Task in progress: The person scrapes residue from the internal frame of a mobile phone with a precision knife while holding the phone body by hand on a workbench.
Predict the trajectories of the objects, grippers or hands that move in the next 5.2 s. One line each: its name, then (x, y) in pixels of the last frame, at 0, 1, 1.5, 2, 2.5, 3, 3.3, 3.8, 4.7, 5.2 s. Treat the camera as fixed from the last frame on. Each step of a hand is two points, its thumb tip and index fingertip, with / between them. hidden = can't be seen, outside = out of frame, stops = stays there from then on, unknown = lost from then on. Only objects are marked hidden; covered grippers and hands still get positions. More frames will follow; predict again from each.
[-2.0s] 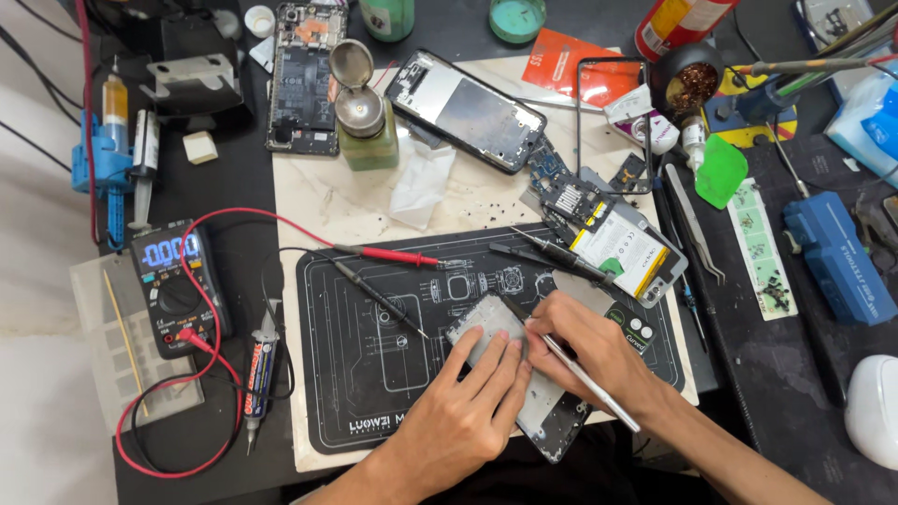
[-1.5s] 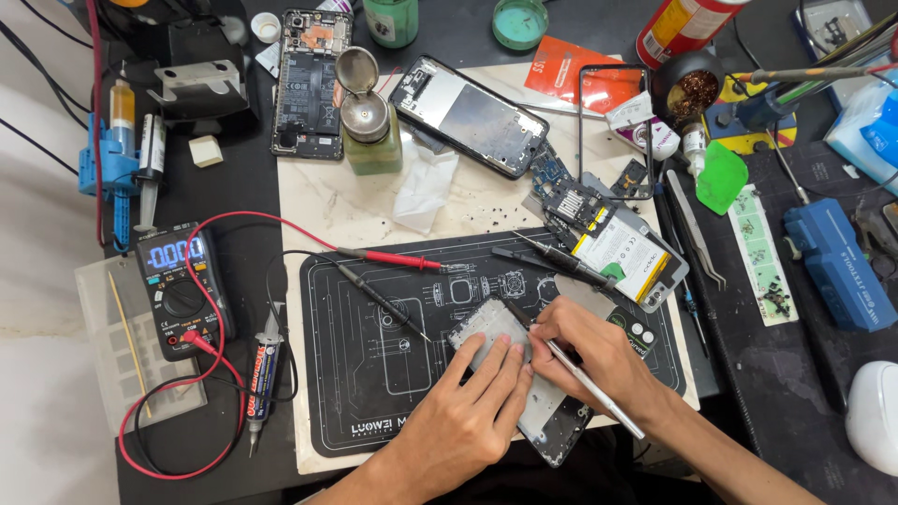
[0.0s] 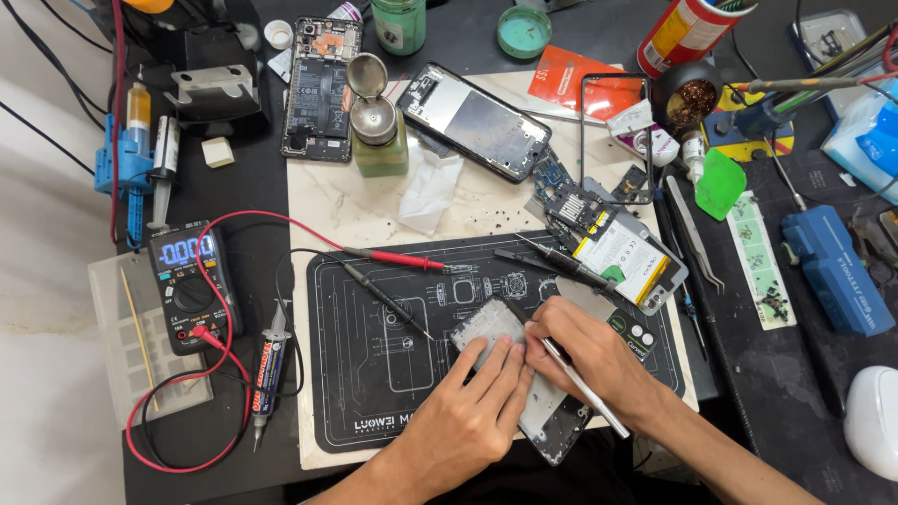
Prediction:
grey metal phone frame: (525, 380) (527, 388) (557, 387) (567, 382) (558, 388) (557, 387) (551, 387) (539, 393) (524, 396) (524, 393)
silver precision knife: (575, 377) (584, 362) (627, 326) (636, 331) (626, 351) (618, 359) (612, 360) (599, 364) (611, 342) (624, 335)
left hand: (507, 407)/(522, 361) (514, 419)/(525, 372) (546, 421)/(571, 389) (558, 391)/(525, 285) (558, 393)/(537, 286) (556, 394)/(541, 289) (552, 394)/(540, 293) (542, 410)/(537, 304) (507, 404)/(513, 293) (516, 406)/(507, 291)
right hand: (528, 347)/(541, 332) (541, 326)/(540, 307) (560, 305)/(555, 313) (578, 298)/(568, 316) (574, 311)/(581, 316) (572, 320)/(582, 318) (568, 322)/(580, 320) (559, 335)/(568, 322) (567, 306)/(568, 291) (554, 314)/(551, 315)

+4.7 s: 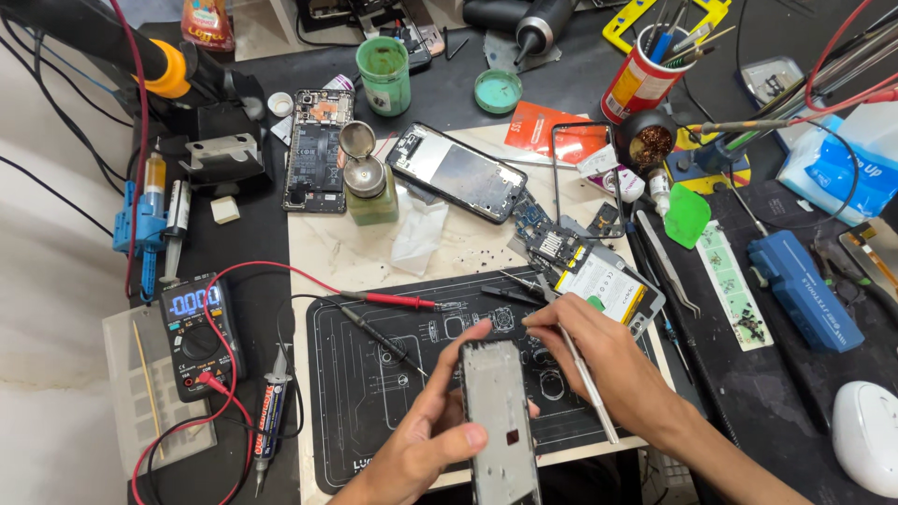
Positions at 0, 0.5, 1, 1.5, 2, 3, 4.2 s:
grey metal phone frame: (498, 424) (499, 422) (507, 423) (512, 423) (510, 426) (516, 429) (505, 426)
silver precision knife: (581, 369) (593, 362) (583, 372) (578, 391) (585, 360) (584, 370) (590, 365)
left hand: (479, 431)/(487, 327) (490, 434)/(481, 326) (513, 449)/(502, 338) (522, 453)/(508, 344) (518, 456)/(506, 345) (523, 466)/(513, 354) (489, 433)/(477, 327)
right hand: (539, 337)/(538, 322) (527, 346)/(525, 347) (519, 358)/(520, 363) (527, 359)/(536, 350) (519, 351)/(514, 360) (523, 355)/(522, 360) (539, 328)/(519, 341)

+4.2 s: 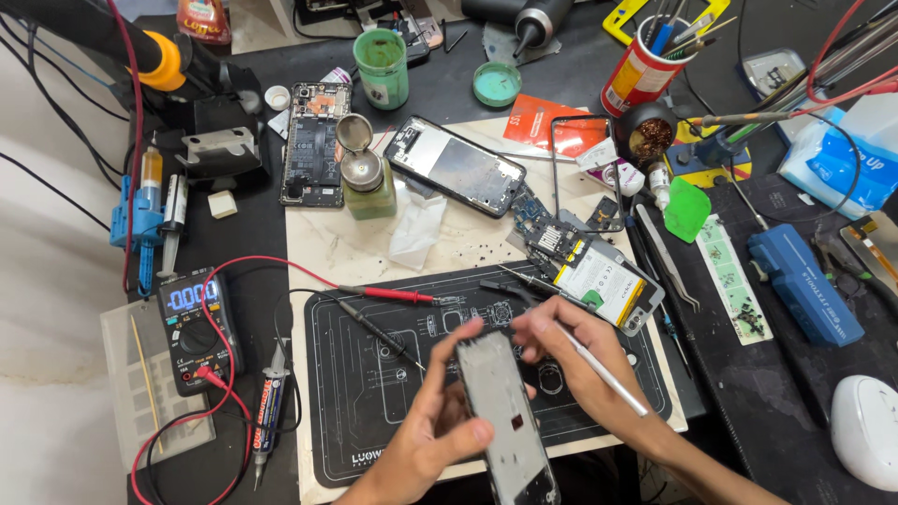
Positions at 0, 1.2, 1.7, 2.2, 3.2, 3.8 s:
silver precision knife: (589, 359) (541, 411) (540, 405) (537, 405) stops
left hand: (489, 428)/(476, 322) (462, 432)/(476, 365) stops
right hand: (539, 323)/(519, 336) (502, 392)/(509, 374) (501, 389)/(506, 369) (497, 386)/(499, 365) stops

